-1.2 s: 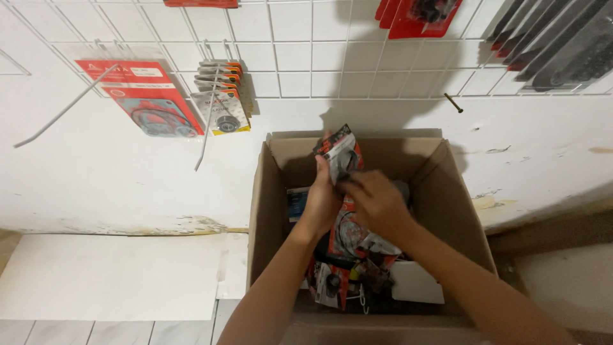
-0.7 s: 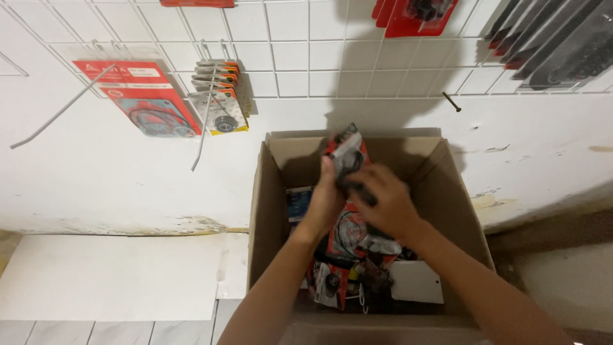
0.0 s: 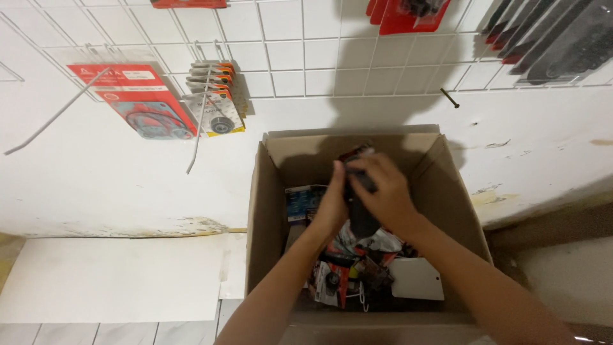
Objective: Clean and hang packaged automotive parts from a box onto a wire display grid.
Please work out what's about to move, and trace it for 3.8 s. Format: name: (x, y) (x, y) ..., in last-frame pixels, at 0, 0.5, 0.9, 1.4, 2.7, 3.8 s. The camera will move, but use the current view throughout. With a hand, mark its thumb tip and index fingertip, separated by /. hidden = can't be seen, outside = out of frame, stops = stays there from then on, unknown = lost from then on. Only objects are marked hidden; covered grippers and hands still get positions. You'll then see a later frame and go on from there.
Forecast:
packaged metal ring on red, white and black card: (354, 161) (350, 165) (342, 169) (323, 158) (335, 156) (340, 167)
dark gray cleaning cloth: (362, 206) (373, 187) (374, 185) (364, 182) (378, 181) (349, 181)
left hand: (333, 153)/(351, 157) (347, 158)/(347, 154) (322, 151)/(329, 145) (301, 147)/(312, 141) (319, 152)/(318, 138) (332, 162)/(338, 149)
right hand: (354, 175)/(351, 165) (365, 161)/(357, 156) (363, 164)/(374, 137) (359, 183)/(348, 159) (374, 169)/(371, 149) (353, 179)/(343, 164)

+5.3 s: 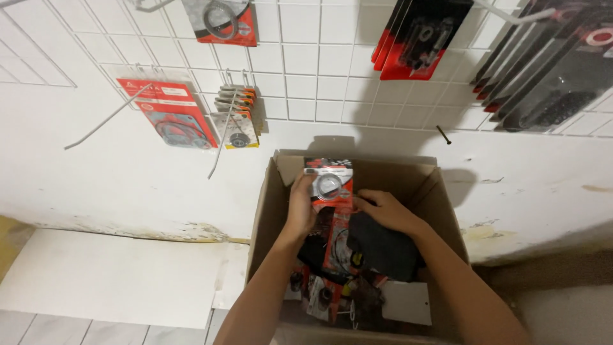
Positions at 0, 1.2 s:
packaged metal ring on red, white and black card: (329, 183) (149, 81)
dark gray cleaning cloth: (383, 246) (324, 286)
left hand: (316, 170)/(316, 164) (115, 54)/(110, 49)
right hand: (354, 203)/(355, 208) (175, 50)/(180, 47)

